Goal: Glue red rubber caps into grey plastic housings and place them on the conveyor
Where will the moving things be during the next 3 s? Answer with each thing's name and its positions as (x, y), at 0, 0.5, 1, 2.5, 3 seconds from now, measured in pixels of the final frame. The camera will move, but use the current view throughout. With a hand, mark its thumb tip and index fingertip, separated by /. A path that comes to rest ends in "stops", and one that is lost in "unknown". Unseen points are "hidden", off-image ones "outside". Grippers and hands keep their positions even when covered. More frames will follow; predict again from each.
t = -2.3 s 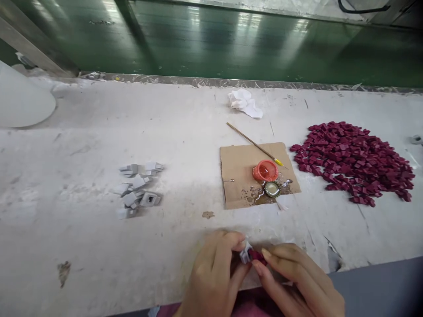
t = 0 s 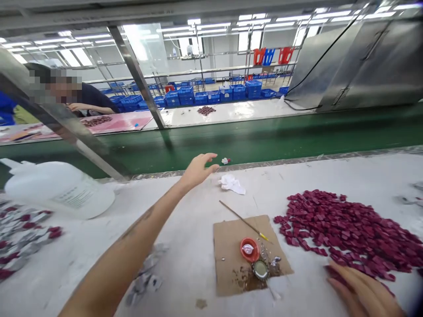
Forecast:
grey plastic housing: hidden (150, 286) outside outside outside
red rubber cap: hidden (323, 308) outside (267, 270) outside
left hand: (218, 167)/(217, 161) (152, 290)/(158, 276) outside outside outside

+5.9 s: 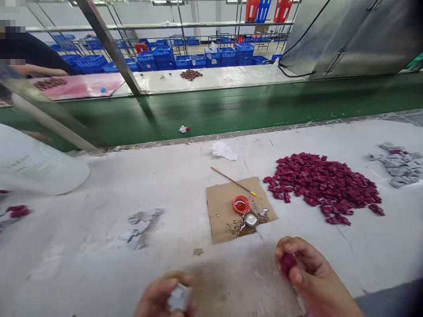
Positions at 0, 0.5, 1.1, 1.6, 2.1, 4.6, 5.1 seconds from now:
grey plastic housing: hidden (227, 282) (230, 281) (230, 276) (228, 271) (202, 122) (182, 130)
red rubber cap: (288, 262) (284, 253) (258, 222) (246, 221) (230, 264) (204, 117) (183, 128)
right hand: (292, 273)/(284, 254) (291, 259)/(286, 245) (274, 231)/(262, 222) (266, 228)/(248, 220) (246, 267)/(238, 262) unknown

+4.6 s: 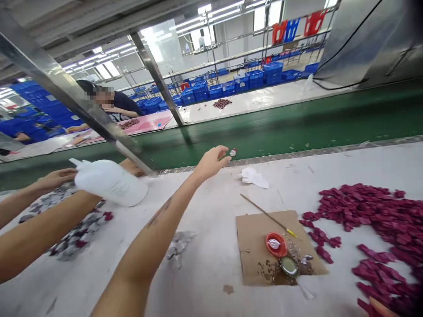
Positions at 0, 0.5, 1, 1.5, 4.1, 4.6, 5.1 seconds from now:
grey plastic housing: (233, 153) (215, 162) (215, 162) (215, 162) (215, 162) (215, 162) hidden
red rubber cap: (234, 150) (216, 161) (216, 161) (216, 161) (216, 161) (216, 161) hidden
grey plastic housing: hidden (178, 277) outside outside (174, 177) stops
red rubber cap: hidden hidden (279, 271) (273, 269) (174, 178) stops
red rubber cap: hidden hidden hidden hidden (329, 314) (291, 271) (307, 287)
left hand: (229, 160)/(227, 158) (182, 290)/(182, 280) outside outside unknown

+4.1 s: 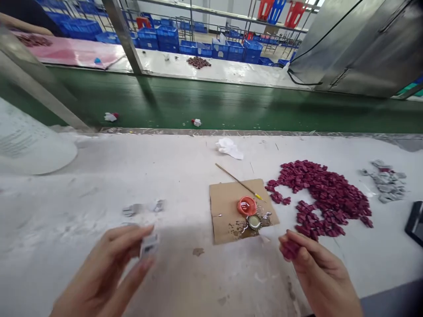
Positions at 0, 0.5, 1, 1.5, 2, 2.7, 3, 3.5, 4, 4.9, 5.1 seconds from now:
grey plastic housing: hidden hidden (232, 287) (232, 285) (230, 284) (233, 298) (242, 301) (250, 204) (306, 297) (300, 313) (288, 305)
red rubber cap: (290, 249) (261, 224) (272, 234) (243, 283) (236, 286) (223, 291) (230, 298) (245, 200) (305, 286) (305, 311) (293, 301)
right hand: (297, 248)/(291, 235) (271, 230)/(258, 227) (280, 246)/(274, 237) (252, 297)/(246, 287) (251, 308)/(237, 295) (288, 231)/(285, 211) (290, 211)/(282, 201) (315, 247)/(313, 232) (294, 263)/(291, 245) (299, 299)/(281, 250) (308, 274)/(281, 244)

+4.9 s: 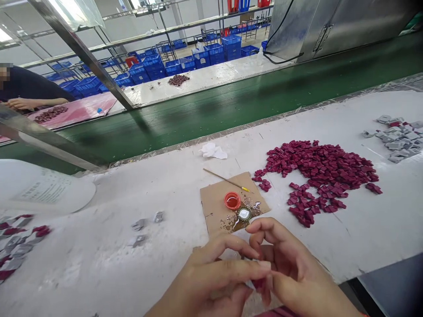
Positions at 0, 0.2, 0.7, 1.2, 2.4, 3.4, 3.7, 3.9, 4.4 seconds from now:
grey plastic housing: (254, 284) (248, 279) (244, 280) (229, 262) (134, 260) (146, 265) (150, 275) (151, 266) (125, 251)
red rubber cap: (259, 282) (253, 276) (251, 276) (223, 254) (135, 267) (147, 270) (151, 279) (149, 273) (126, 241)
crumpled white cloth: (213, 151) (213, 151) (213, 151) (213, 151) (144, 258) (150, 272) (155, 265) (156, 269) (215, 148)
left hand: (246, 283)/(281, 278) (239, 281)/(276, 267) (239, 281)/(270, 269) (227, 277)/(226, 243) (138, 275)/(113, 270) (147, 283)/(114, 279) (147, 287)/(121, 282) (148, 285)/(118, 281) (123, 251)/(113, 233)
right hand: (247, 271)/(247, 235) (256, 249)/(249, 229) (241, 264)/(245, 230) (254, 230)/(249, 207) (113, 277)/(119, 268) (119, 284)/(137, 282) (124, 279)/(141, 278) (123, 277)/(142, 276) (224, 141)/(223, 141)

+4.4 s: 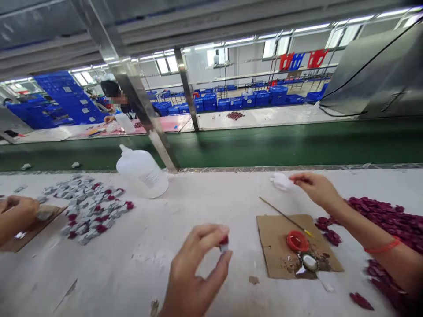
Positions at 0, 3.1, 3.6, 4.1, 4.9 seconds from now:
grey plastic housing: (224, 247) (223, 168) stops
red rubber cap: (224, 240) (226, 169) stops
grey plastic housing: hidden (295, 306) (292, 309) (289, 311) outside
red rubber cap: (361, 301) (350, 281) (318, 262) (316, 260) outside
crumpled white cloth: (281, 181) (269, 185) stops
left hand: (225, 247)/(231, 229) outside/(290, 292) unknown
right hand: (294, 178)/(292, 178) (359, 290)/(342, 263) (333, 271)/(310, 255) (328, 268)/(310, 255) outside

